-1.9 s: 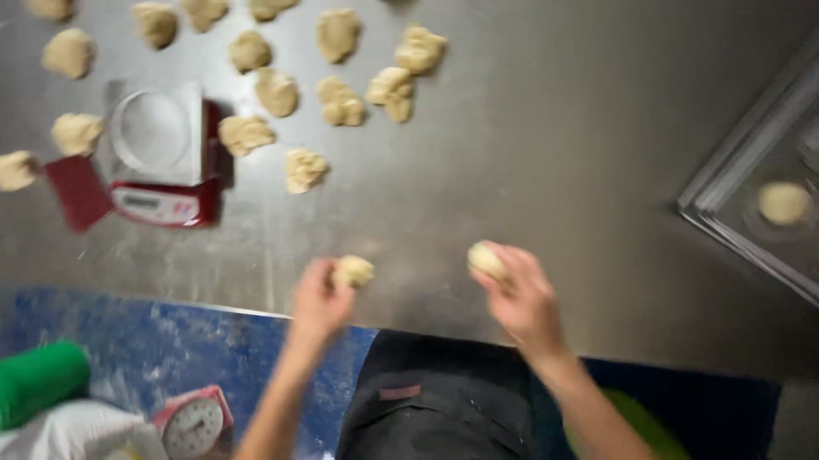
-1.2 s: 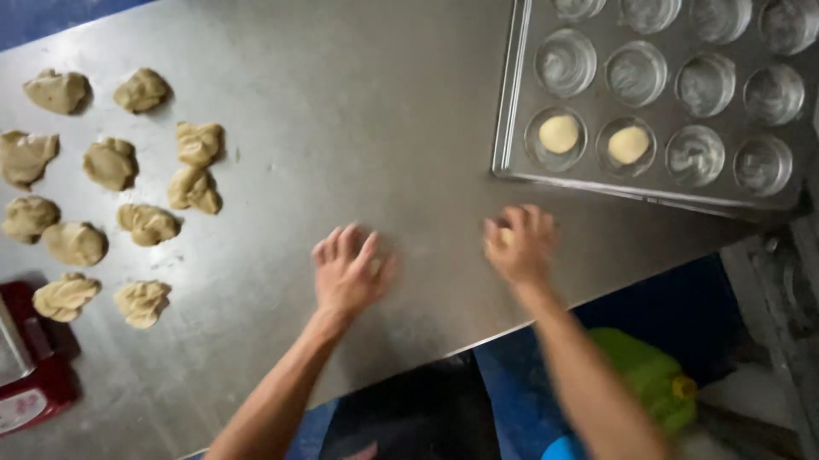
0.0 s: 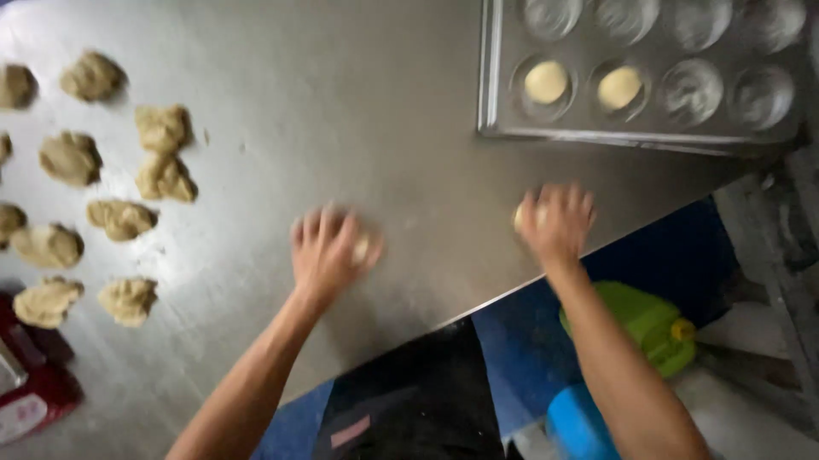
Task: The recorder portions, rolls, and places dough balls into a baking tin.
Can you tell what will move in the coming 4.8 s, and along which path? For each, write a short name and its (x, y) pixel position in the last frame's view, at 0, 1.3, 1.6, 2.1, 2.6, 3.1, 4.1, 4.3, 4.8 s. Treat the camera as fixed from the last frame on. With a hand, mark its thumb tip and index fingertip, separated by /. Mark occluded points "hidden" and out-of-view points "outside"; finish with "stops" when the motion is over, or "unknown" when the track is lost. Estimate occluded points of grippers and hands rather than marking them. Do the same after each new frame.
dough piece: (361, 248) hidden (386, 216) (389, 215) (393, 214) (382, 216) (553, 8) stops
dough piece: (525, 217) (494, 203) (524, 209) (493, 206) (504, 212) (517, 219) (632, 10) stops
left hand: (376, 241)/(355, 221) (417, 190)/(406, 177) (397, 204)/(387, 191) (423, 193)/(417, 179) (416, 211)/(398, 182) (401, 226)/(371, 193) outside (542, 9)/outside (368, 115)/(381, 99)
right hand: (528, 198)/(544, 196) (475, 190)/(487, 179) (500, 205)/(511, 198) (482, 197)/(494, 192) (481, 220)/(488, 206) (510, 236)/(539, 197) outside (694, 45)/outside (461, 120)/(438, 102)

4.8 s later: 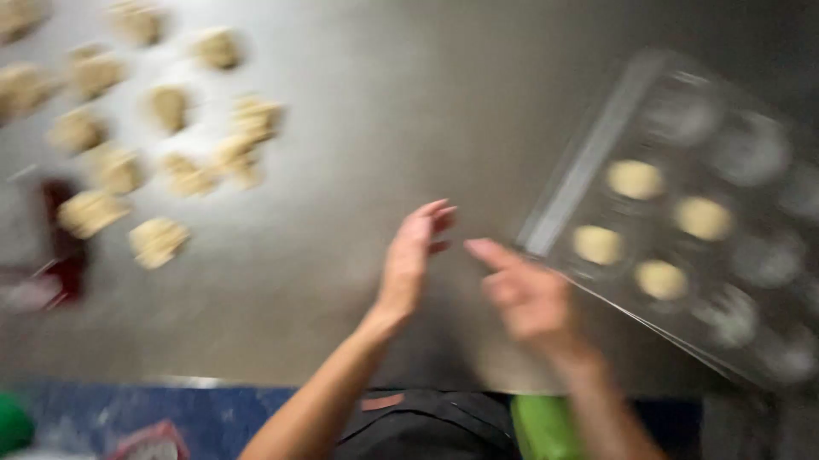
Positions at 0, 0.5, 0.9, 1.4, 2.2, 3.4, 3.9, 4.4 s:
dough piece: (238, 160) (243, 143) (331, 303) (348, 284) (366, 297) (378, 279) hidden hidden
dough piece: (256, 119) (255, 109) (438, 315) (499, 309) (508, 313) (506, 321) (498, 303) hidden
left hand: (424, 222)/(444, 204) (251, 171)/(232, 143) (322, 315)/(319, 294) (363, 288)/(356, 258) (376, 299)/(372, 273) (388, 275)/(383, 256) (418, 262)/(411, 256) (408, 266)/(405, 256)
right hand: (495, 278)/(487, 242) (248, 128)/(235, 106) (417, 307)/(431, 306) (482, 299)/(502, 292) (504, 297)/(516, 300) (499, 307)/(509, 311) (488, 289)/(497, 292) (465, 310)/(470, 308)

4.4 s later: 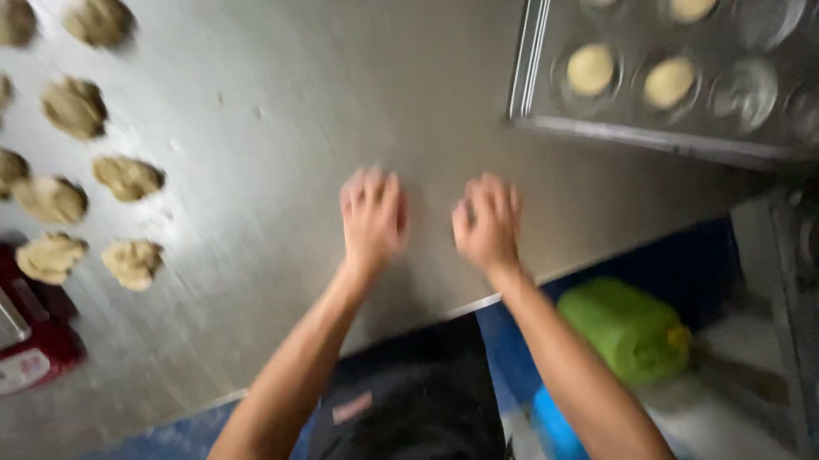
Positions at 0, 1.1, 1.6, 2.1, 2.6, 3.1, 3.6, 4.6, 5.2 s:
dough piece: hidden (358, 206) (357, 208) (365, 200) (373, 192) (382, 183) outside hidden hidden
dough piece: hidden (685, 65) outside stops
dough piece: (132, 262) (132, 262) (132, 262) (132, 262) (132, 262) (132, 262) (132, 262) (127, 254) (327, 248)
dough piece: (128, 176) (128, 176) (128, 176) (128, 176) (128, 176) (128, 176) (128, 176) (104, 180) (495, 191)
left hand: (394, 189)/(386, 178) (369, 210)/(360, 186) (366, 217)/(354, 193) (422, 183)/(410, 162) (396, 200)/(390, 183) (343, 263)/(299, 241) (337, 266)/(303, 247) (121, 257)/(87, 253) (415, 218)/(400, 187)
right hand: (472, 211)/(476, 204) (690, 66)/(725, 18) outside (518, 241)/(514, 229) (519, 244)/(519, 234) (440, 218)/(437, 191) outside (99, 206)/(71, 177) (485, 179)/(501, 166)

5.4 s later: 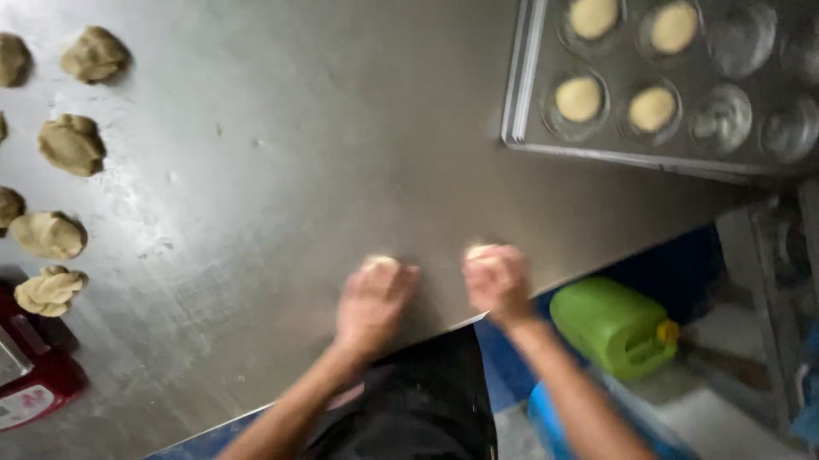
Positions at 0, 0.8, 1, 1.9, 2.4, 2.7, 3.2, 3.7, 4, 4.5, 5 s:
dough piece: (381, 264) (378, 257) hidden hidden hidden hidden (377, 249) (385, 228) (388, 232) (514, 154) (649, 59)
dough piece: (481, 254) (505, 248) (522, 204) hidden hidden (484, 232) (504, 255) (525, 231) (522, 238) (686, 166) outside
left hand: (394, 297)/(407, 266) (393, 272)/(389, 248) (407, 207)/(393, 187) (430, 218)/(414, 195) (401, 256)/(402, 238) (419, 226)/(420, 211) (396, 249)/(397, 234) (357, 267)/(329, 242) (402, 260)/(369, 227) (534, 162)/(527, 139) outside
right hand: (469, 268)/(473, 265) (494, 249)/(501, 243) (506, 189)/(526, 178) (479, 206)/(493, 197) (494, 253)/(507, 246) (471, 224)/(485, 216) (497, 252)/(502, 239) (505, 241)/(516, 228) (510, 254)/(550, 224) (693, 179)/(722, 149) outside

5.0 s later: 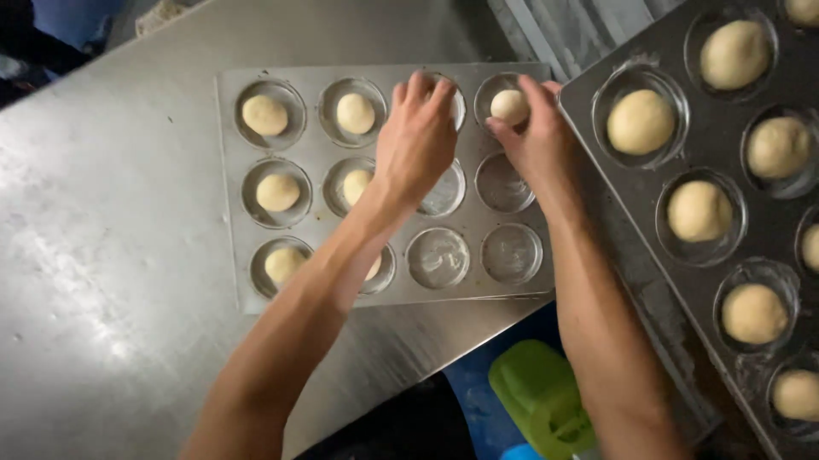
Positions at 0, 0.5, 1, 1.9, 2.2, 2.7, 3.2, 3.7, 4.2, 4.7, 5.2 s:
dough piece: (324, 224) (434, 119) stops
dough piece: outside outside outside outside outside (159, 452) (154, 452) (149, 451) (144, 451) (124, 456) hidden
dough piece: outside outside outside outside outside (256, 388) (223, 384) (229, 413) (268, 416) (298, 391) hidden
left hand: (448, 121)/(455, 86) (374, 193)/(356, 143) (155, 355)/(206, 333) outside outside outside/(151, 435) (178, 427)/(153, 405) (176, 458)/(151, 437) outside/(150, 455) (137, 447)/(107, 436) (149, 394)/(128, 385)
right hand: (493, 124)/(524, 79) (411, 309)/(441, 263) (191, 440)/(196, 394) outside outside (249, 386)/(255, 371) (196, 377)/(210, 359) (210, 413)/(220, 399) (255, 428)/(257, 419) (278, 383)/(291, 378) (275, 339)/(282, 343)

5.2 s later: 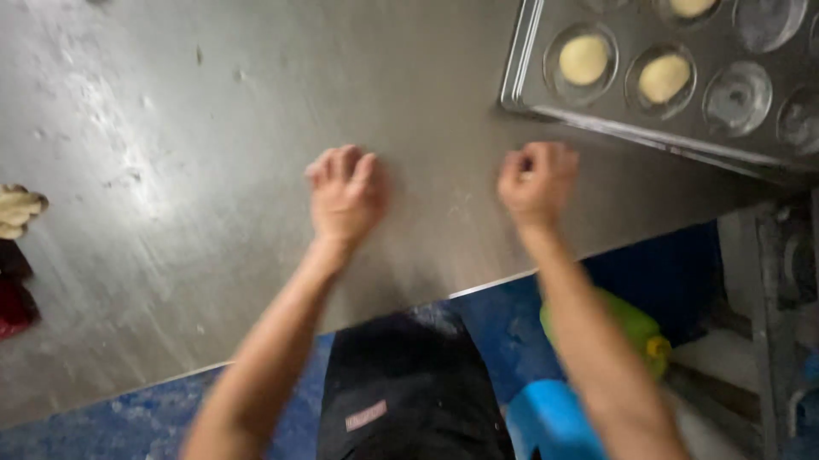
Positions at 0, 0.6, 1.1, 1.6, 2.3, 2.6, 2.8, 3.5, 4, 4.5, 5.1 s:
dough piece: hidden hidden hidden (360, 197) (588, 153) (722, 105) (808, 75) hidden hidden hidden (746, 102)
dough piece: hidden hidden (534, 203) (527, 201) outside outside outside hidden hidden hidden (796, 127)
dough piece: (19, 210) (19, 210) (19, 210) (19, 210) (19, 210) (19, 210) (19, 210) (19, 210) (73, 245) (34, 204) hidden
dough piece: outside outside outside outside outside outside outside outside outside (376, 197) (482, 188)
left hand: (381, 175)/(370, 155) (393, 231)/(395, 221) (363, 200)/(358, 195) (352, 234)/(313, 201) (588, 151)/(595, 132) (805, 109)/outside (789, 128)/outside (127, 189)/(85, 174) (31, 261)/(14, 236) (13, 217)/outside (422, 200)/(401, 171)
right hand: (513, 157)/(522, 161) (485, 225)/(491, 222) (515, 197)/(529, 191) (512, 191)/(525, 180) (804, 143)/outside outside outside (611, 76)/(633, 43) outside (376, 201)/(385, 187) (473, 186)/(489, 167)

